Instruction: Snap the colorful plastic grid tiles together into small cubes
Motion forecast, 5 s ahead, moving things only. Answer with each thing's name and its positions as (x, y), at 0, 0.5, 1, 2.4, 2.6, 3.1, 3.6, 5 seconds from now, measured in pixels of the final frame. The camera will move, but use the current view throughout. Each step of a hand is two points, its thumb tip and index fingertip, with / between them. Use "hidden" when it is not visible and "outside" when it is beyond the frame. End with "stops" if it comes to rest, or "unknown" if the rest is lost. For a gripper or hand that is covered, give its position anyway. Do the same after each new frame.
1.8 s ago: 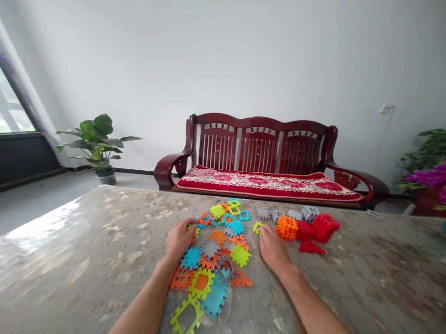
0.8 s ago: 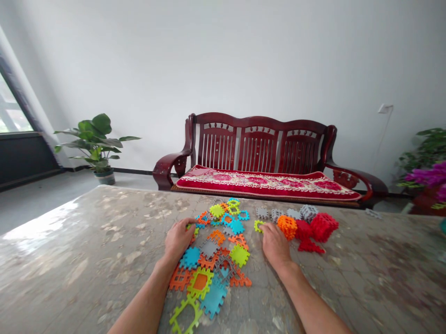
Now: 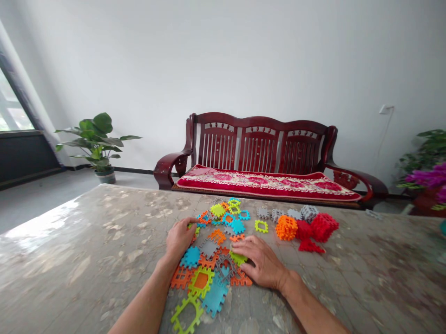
lime green solid square tile: (238, 255) (237, 241) (250, 235) (263, 234) stops
right hand: (243, 264)/(231, 252) (243, 246)/(236, 241) (258, 228)/(253, 236) (264, 240)/(261, 230) (264, 240)/(261, 230) (263, 238)/(261, 234) (264, 239)/(262, 234) (209, 299)/(200, 277)

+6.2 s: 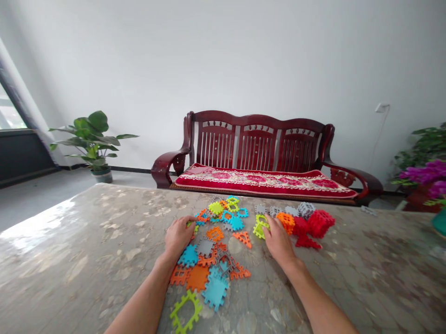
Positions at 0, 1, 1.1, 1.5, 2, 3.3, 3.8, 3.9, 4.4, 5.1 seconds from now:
lime green arch-window tile: (261, 226) (263, 217) (263, 214) (262, 218) (261, 218) (263, 219) (263, 219) (263, 219) (263, 219) hidden
lime green open-center tile: (233, 200) (233, 200) (233, 200) (233, 200) (233, 200) (231, 202) (241, 214) (240, 221) (238, 224) (261, 218)
right hand: (266, 227)/(264, 215) (266, 221)/(262, 206) (266, 219)/(260, 206) (265, 221)/(258, 213) (265, 220)/(260, 216) (234, 204)/(232, 204) (246, 220)/(240, 217) (248, 227)/(240, 219) (240, 232)/(236, 215) (268, 222)/(260, 212)

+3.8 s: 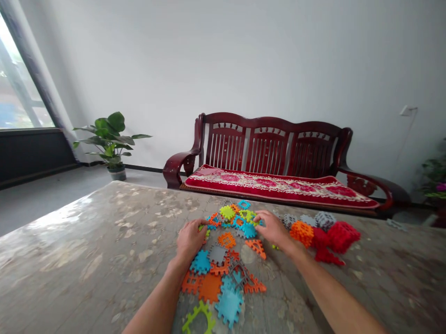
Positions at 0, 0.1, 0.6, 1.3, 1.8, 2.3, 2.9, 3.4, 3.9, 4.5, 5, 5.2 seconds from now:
lime green open-center tile: (254, 220) (252, 228) (251, 232) (275, 226) (272, 224) hidden hidden hidden hidden hidden hidden hidden
lime green open-center tile: (245, 214) (245, 214) (245, 214) (245, 214) (245, 214) (245, 214) (253, 212) (277, 225) stops
right hand: (259, 227)/(253, 223) (261, 235)/(253, 225) (253, 240)/(249, 221) (283, 231)/(274, 220) (267, 225)/(262, 215) (250, 221)/(242, 207) (255, 221)/(250, 204) (279, 232)/(274, 218) (281, 232)/(274, 220) (283, 232)/(273, 222) (255, 225)/(247, 211) (237, 224)/(229, 209)

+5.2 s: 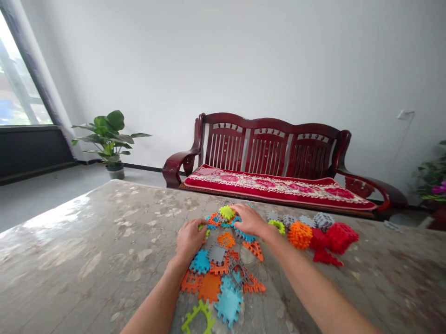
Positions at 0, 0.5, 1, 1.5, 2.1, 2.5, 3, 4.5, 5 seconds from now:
lime green solid square tile: (227, 212) (224, 215) (225, 216) (275, 221) (276, 224) stops
lime green arch-window tile: (199, 321) (199, 321) (199, 321) (199, 321) (199, 321) (199, 321) (199, 321) (199, 321) (231, 292)
light blue solid square tile: (229, 304) (229, 304) (229, 304) (229, 304) (229, 304) (229, 304) (229, 287) (247, 269) (247, 268)
bright blue solid square tile: (200, 262) (200, 262) (200, 262) (200, 262) (200, 262) (200, 262) (200, 262) (204, 250) (204, 251)
orange solid square tile: (210, 287) (210, 287) (210, 287) (210, 287) (210, 287) (210, 287) (211, 285) (233, 269) (233, 269)
orange lattice square tile: (191, 282) (191, 282) (191, 282) (191, 282) (191, 282) (191, 282) (192, 280) (203, 265) (203, 265)
gray solid square tile: (217, 253) (217, 253) (217, 253) (217, 253) (217, 253) (217, 253) (218, 249) (218, 236) (218, 236)
left hand: (204, 227)/(207, 225) (204, 227)/(208, 224) (204, 227)/(207, 225) (205, 227)/(208, 225) (204, 227)/(208, 225) (204, 227)/(207, 224) (204, 226)/(207, 223) (204, 228)/(200, 225) (206, 230)/(198, 224)
right hand: (237, 223)/(229, 208) (232, 222)/(221, 214) (230, 226)/(223, 210) (278, 225)/(272, 210) (281, 231)/(272, 215) (261, 244)/(255, 230) (222, 313)/(221, 262) (246, 254)/(242, 255) (226, 327)/(222, 286)

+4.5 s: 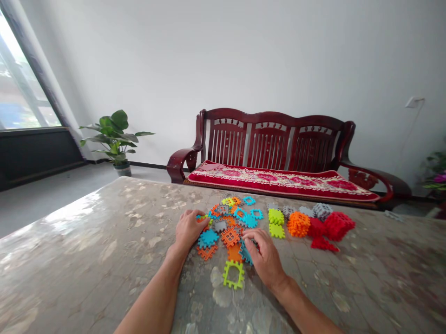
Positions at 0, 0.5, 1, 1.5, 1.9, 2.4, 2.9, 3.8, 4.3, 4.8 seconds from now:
lime green solid square tile: (276, 214) (276, 214) (276, 214) (276, 214) (276, 214) (276, 214) (275, 216) (275, 228) stops
lime green arch-window tile: (233, 274) (233, 274) (244, 251) (256, 236) (256, 240) (256, 240) (256, 240) (256, 240) (257, 239) (276, 215)
lime green solid square tile: (208, 221) (205, 216) (204, 212) stops
left hand: (207, 219)/(203, 216) (209, 221)/(202, 215) (207, 215)/(206, 212) (207, 217)/(208, 208) stops
right hand: (245, 240)/(242, 241) (228, 300)/(224, 267) (244, 261)/(236, 235) (255, 243)/(251, 226) (273, 221)/(269, 210) (278, 221)/(274, 206) (280, 224)/(273, 208) (274, 236)/(269, 229) (258, 248)/(252, 229) (284, 218)/(275, 204)

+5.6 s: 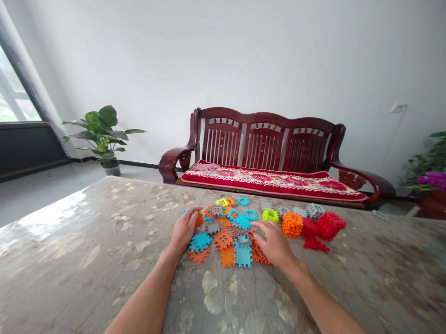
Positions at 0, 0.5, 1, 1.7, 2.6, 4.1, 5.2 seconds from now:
lime green solid square tile: (201, 212) (199, 213) (202, 207) (241, 232) (271, 228) stops
left hand: (196, 213)/(202, 210) (200, 213)/(198, 204) (201, 210)/(197, 200) (240, 232)/(238, 216) (189, 211)/(189, 203) (197, 220)/(201, 214) (225, 206)/(218, 198)
right hand: (258, 234)/(250, 225) (254, 245)/(244, 234) (254, 241)/(246, 231) (240, 244)/(242, 224) (276, 233)/(276, 225) (278, 239)/(265, 229) (265, 243)/(252, 241)

